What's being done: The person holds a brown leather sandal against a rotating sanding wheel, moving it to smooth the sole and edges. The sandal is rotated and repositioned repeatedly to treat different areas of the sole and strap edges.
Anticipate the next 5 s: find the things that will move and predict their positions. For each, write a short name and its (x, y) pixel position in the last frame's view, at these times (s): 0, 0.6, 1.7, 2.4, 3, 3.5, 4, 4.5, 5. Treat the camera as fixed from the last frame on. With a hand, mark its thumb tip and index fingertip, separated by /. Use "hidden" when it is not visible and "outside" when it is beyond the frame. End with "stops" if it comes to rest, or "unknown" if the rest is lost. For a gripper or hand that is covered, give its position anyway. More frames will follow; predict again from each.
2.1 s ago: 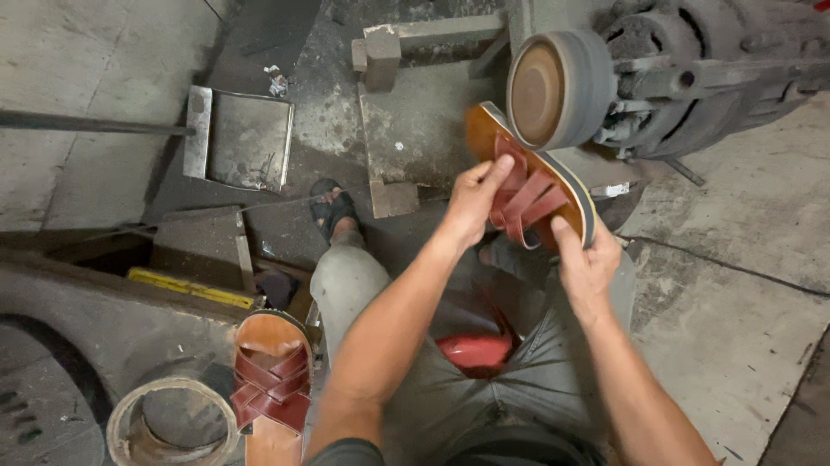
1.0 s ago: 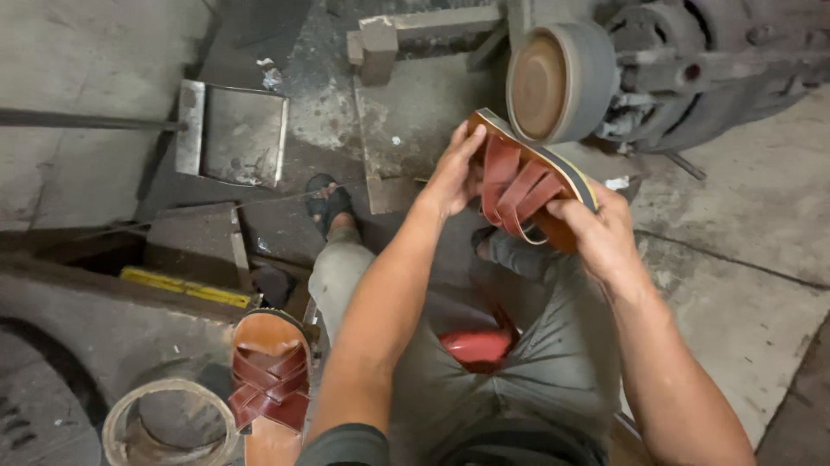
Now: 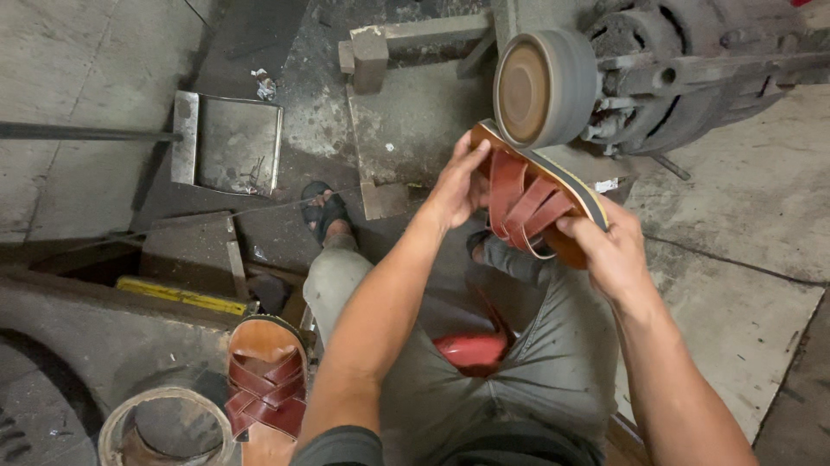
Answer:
brown leather sandal with crossed straps: (537, 194) (503, 177) (517, 182) (484, 170) (476, 169) (501, 174) (530, 195) (516, 181) (515, 181)
left hand: (488, 138)/(481, 126) (481, 143)/(441, 124) (502, 146)/(455, 118) (462, 137)/(422, 123) (453, 138)/(416, 133) (482, 140)/(438, 118) (519, 159)/(465, 116) (498, 153)/(454, 119) (497, 148)/(455, 118)
right hand: (553, 217)/(557, 211) (517, 193)/(523, 192) (543, 204)/(543, 197) (506, 177)/(510, 175) (498, 166)/(501, 166) (525, 187)/(528, 187) (557, 226)/(562, 223) (539, 205)/(543, 198) (540, 202)/(543, 196)

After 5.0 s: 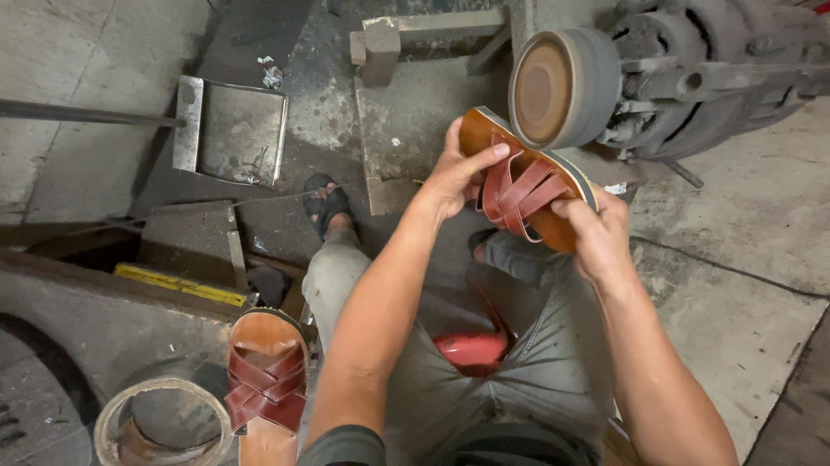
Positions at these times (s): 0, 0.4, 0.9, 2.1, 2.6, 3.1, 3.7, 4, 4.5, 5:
brown leather sandal with crossed straps: (527, 181) (551, 205) (525, 182) (543, 194) (561, 219) (583, 254) (541, 197) (538, 194) (552, 214) (573, 254)
left hand: (510, 147)/(467, 114) (540, 166)/(490, 121) (507, 149)/(465, 117) (525, 160)/(483, 118) (547, 187)/(500, 129) (560, 231)/(519, 152) (527, 164)/(481, 117) (525, 161)/(480, 115) (541, 182)/(495, 125) (559, 232)/(512, 153)
right hand: (551, 204)/(554, 198) (575, 235)/(581, 229) (544, 203)/(550, 202) (555, 224)/(560, 207) (578, 259)/(578, 231) (610, 320)/(606, 277) (547, 206)/(547, 209) (549, 197)/(551, 203) (569, 233)/(568, 231) (596, 291)/(592, 271)

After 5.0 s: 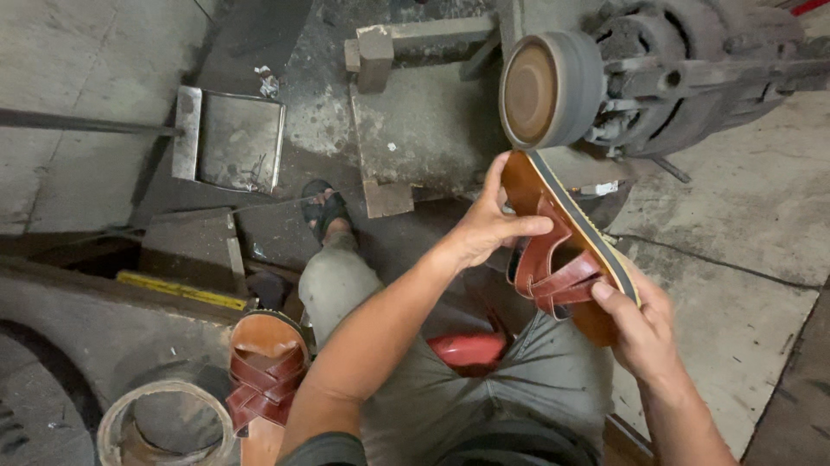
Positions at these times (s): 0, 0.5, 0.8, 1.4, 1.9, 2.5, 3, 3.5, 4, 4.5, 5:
brown leather sandal with crossed straps: (565, 251) (555, 236) (561, 247) (554, 233) (552, 246) (541, 213) (501, 179) (511, 182) (528, 192) (558, 223) (531, 202)
left hand: (551, 230)/(504, 155) (544, 209)/(499, 144) (545, 222)/(501, 149) (545, 209)/(498, 148) (550, 226)/(504, 150) (531, 184)/(481, 140) (482, 149)/(446, 128) (493, 151)/(453, 129) (512, 160)/(471, 130) (539, 191)/(495, 144) (517, 172)/(470, 133)
right hand: (588, 285)/(583, 266) (576, 257)/(577, 261) (580, 278)/(583, 279) (572, 255)/(574, 255) (569, 285)/(575, 249) (559, 225)/(562, 232) (523, 176)/(526, 184) (533, 179)/(536, 188) (553, 195)/(549, 201) (592, 241)/(589, 238) (553, 222)/(553, 217)

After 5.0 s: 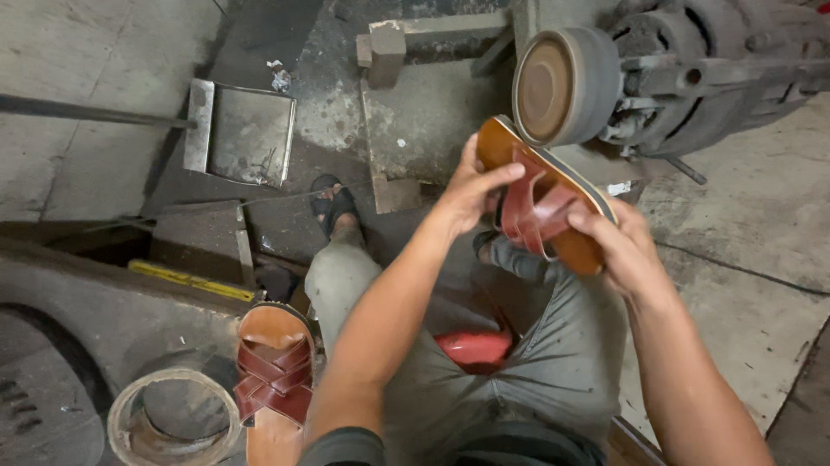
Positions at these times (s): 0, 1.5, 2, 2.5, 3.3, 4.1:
brown leather sandal with crossed straps: (542, 198) (518, 177) (522, 177) (556, 204) (541, 189) (540, 190)
left hand: (529, 168)/(482, 129) (498, 152)/(457, 124) (504, 147)/(455, 124) (529, 177)/(497, 137) (526, 159)/(472, 125) (527, 166)/(474, 128)
right hand: (565, 218)/(565, 213) (544, 187)/(546, 182) (549, 184)/(549, 179) (591, 227)/(583, 214) (567, 207)/(567, 197) (562, 214)/(564, 211)

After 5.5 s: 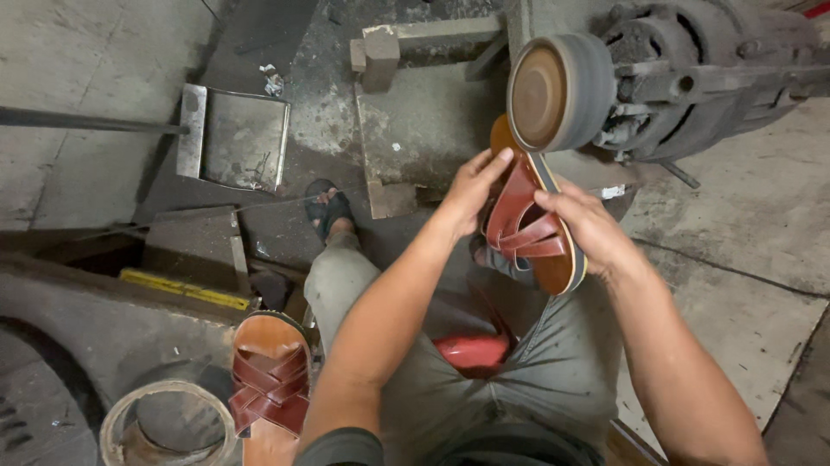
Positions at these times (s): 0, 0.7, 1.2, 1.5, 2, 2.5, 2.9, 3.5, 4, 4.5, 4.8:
brown leather sandal with crossed straps: (532, 210) (529, 251) (523, 214) (525, 216) (526, 232) (518, 228) (514, 207) (514, 227) (520, 231) (519, 217) (515, 224)
left hand: (510, 151)/(497, 150) (542, 204)/(530, 171) (514, 146)/(506, 153) (508, 155)/(500, 153) (528, 193)/(515, 166) (526, 169)/(507, 164) (506, 148)/(494, 146) (520, 184)/(507, 160) (546, 197)/(528, 163) (523, 152)/(511, 153) (516, 172)/(499, 162)
right hand: (529, 193)/(525, 187) (534, 245)/(535, 216) (495, 174)/(508, 197) (502, 166)/(515, 188) (524, 210)/(530, 211) (507, 178)/(516, 200) (497, 158)/(507, 183) (516, 195)/(520, 208) (527, 209)/(530, 197) (506, 171)/(517, 191) (512, 186)/(521, 201)

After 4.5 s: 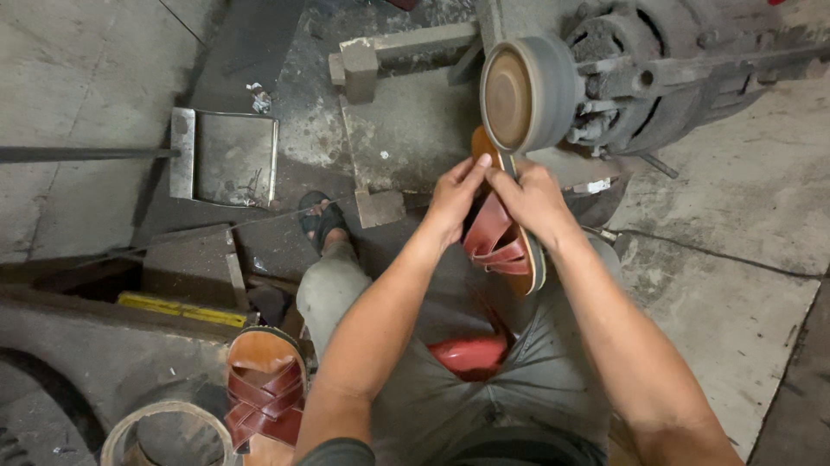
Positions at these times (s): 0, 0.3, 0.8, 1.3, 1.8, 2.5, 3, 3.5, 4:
brown leather sandal with crossed straps: (503, 217) (500, 225) (502, 221) (510, 227) (511, 209) (523, 247) (507, 237) (493, 215) (495, 217)
left hand: (501, 154)/(492, 155) (497, 173)/(482, 164) (526, 193)/(507, 156) (502, 161)/(488, 161) (486, 142)/(474, 150) (522, 218)/(511, 193) (514, 193)/(509, 183) (484, 155)/(488, 159) (488, 165)/(492, 158)
right hand: (486, 174)/(500, 192) (492, 188)/(504, 202) (506, 204)/(507, 199) (477, 213)/(492, 193) (456, 182)/(491, 168) (535, 237)/(530, 223) (500, 205)/(508, 207) (482, 163)/(499, 180) (489, 171)/(509, 193)

